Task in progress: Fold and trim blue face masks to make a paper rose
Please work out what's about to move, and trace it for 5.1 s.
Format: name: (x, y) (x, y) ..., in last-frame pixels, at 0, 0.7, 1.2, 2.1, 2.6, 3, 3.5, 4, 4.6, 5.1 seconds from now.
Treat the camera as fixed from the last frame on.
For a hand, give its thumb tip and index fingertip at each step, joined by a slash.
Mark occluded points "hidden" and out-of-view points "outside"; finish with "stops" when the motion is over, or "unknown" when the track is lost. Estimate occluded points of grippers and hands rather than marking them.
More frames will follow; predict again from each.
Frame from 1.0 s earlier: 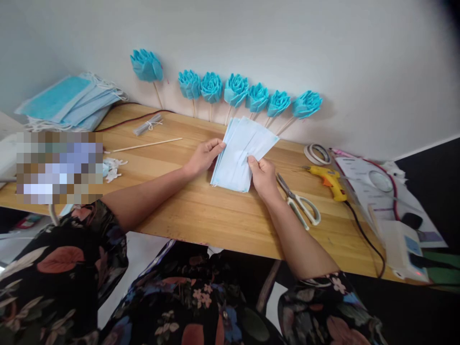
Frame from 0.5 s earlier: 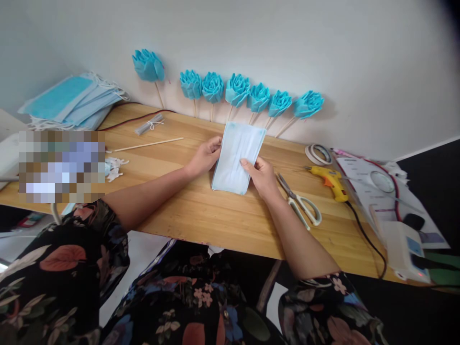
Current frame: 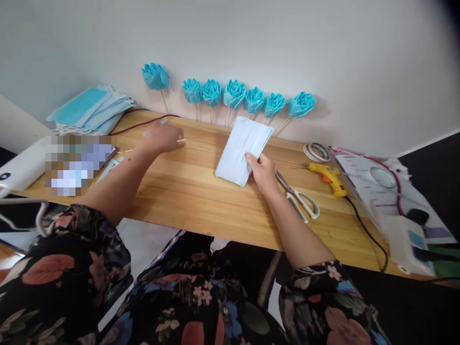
stack of light blue face masks: (242, 150) (253, 148) (248, 147) (245, 147) (242, 147) (255, 135) (254, 141) (252, 137) (252, 145) (238, 145)
thin wooden skewer: (152, 147) (198, 167) (198, 167) (198, 167) (198, 167) (198, 167) (198, 167) (198, 167) (196, 170) (192, 177)
left hand: (182, 141)/(179, 139) (234, 133)/(243, 147) (241, 152)/(243, 147) (234, 140)/(232, 144) (233, 141)/(234, 140) (240, 148)/(239, 142) (238, 155)/(240, 149) (236, 150)/(236, 149) (209, 176)/(207, 175) unknown
right hand: (246, 154)/(245, 158) (254, 150)/(251, 151) (250, 151)/(251, 151) (255, 150)/(255, 156) (250, 150)/(249, 149) (256, 148)/(255, 146) (248, 153)/(247, 151) (249, 152)/(248, 151) (252, 150)/(249, 150) (244, 156)/(241, 154)

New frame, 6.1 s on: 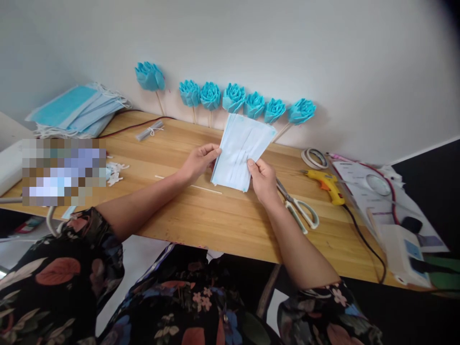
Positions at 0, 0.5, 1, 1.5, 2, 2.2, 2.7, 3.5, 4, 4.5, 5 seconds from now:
left hand: (225, 148)/(222, 155) (224, 149)/(218, 156) (228, 153)/(216, 156) (225, 150)/(213, 154) (229, 155)/(224, 157) (229, 157)/(222, 158) (225, 148)/(215, 162) (222, 146)/(212, 157) (224, 149)/(212, 154) (222, 148)/(212, 151) (226, 155)/(221, 144)

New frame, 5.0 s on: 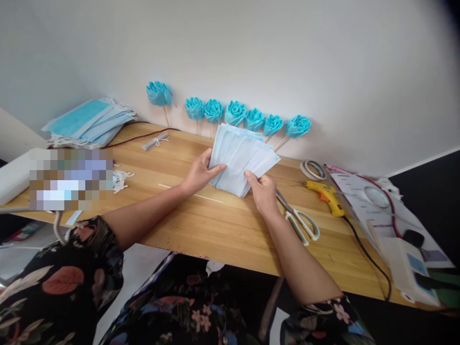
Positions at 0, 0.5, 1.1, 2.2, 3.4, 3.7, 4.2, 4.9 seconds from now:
left hand: (228, 165)/(223, 155) (227, 163)/(224, 159) (223, 157)/(216, 170) (226, 163)/(219, 161) (223, 156)/(218, 169) (225, 159)/(217, 167) (224, 160)/(215, 161) (227, 163)/(222, 155)

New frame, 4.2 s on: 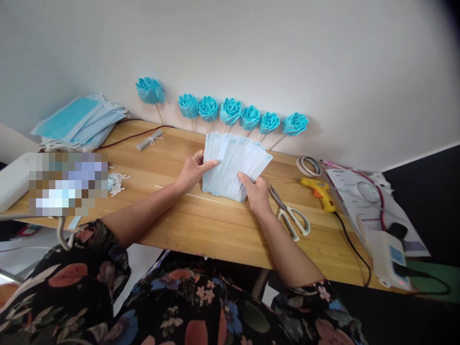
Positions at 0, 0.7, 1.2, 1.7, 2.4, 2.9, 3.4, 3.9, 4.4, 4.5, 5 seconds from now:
left hand: (219, 162)/(211, 162) (222, 165)/(218, 156) (225, 168)/(223, 165) (222, 163)/(222, 169) (222, 165)/(221, 171) (215, 157)/(220, 165) (221, 166)/(222, 174) (225, 174)/(225, 172) (223, 170)/(223, 171) (223, 170)/(223, 172) (225, 172)/(224, 175)
right hand: (238, 174)/(238, 176) (240, 171)/(240, 174) (239, 172)/(239, 176) (247, 170)/(246, 178) (249, 168)/(247, 174) (257, 166)/(256, 165) (244, 172)/(243, 171) (245, 170)/(245, 168) (242, 173)/(244, 169) stops

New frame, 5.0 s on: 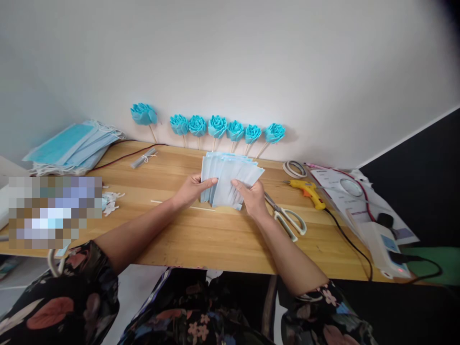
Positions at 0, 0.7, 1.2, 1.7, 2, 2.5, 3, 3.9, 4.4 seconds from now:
left hand: (218, 179)/(217, 183) (220, 181)/(218, 179) (217, 178)/(216, 175) (219, 181)/(218, 177) (219, 182)/(218, 178) (220, 182)/(218, 179) (219, 183)/(218, 179) (212, 174)/(216, 175) (207, 164)/(214, 168)

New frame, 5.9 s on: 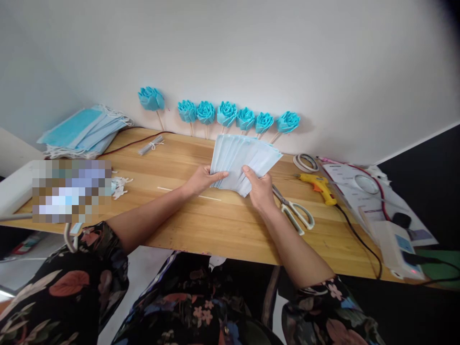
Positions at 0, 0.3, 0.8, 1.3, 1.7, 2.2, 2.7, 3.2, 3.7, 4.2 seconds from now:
stack of light blue face masks: (241, 164) (239, 165) (236, 162) (236, 161) (236, 160) (236, 161) (233, 158) (232, 158) (235, 161) (239, 160)
left hand: (229, 173)/(227, 175) (227, 169)/(225, 174) (225, 167)/(224, 170) (224, 167)/(224, 170) (224, 166)/(224, 167) (227, 173)/(225, 172) (225, 169)/(225, 168) (224, 167)/(224, 165) (226, 170)/(226, 168) (228, 173)/(221, 177)
right hand: (243, 167)/(242, 165) (244, 166)/(240, 165) (253, 163)/(242, 162) (255, 163)/(242, 157) (236, 170)/(236, 166) (235, 173)/(235, 169) (244, 166)/(235, 167) (243, 166)/(234, 168) (233, 173)/(234, 169) (236, 171)/(237, 170)

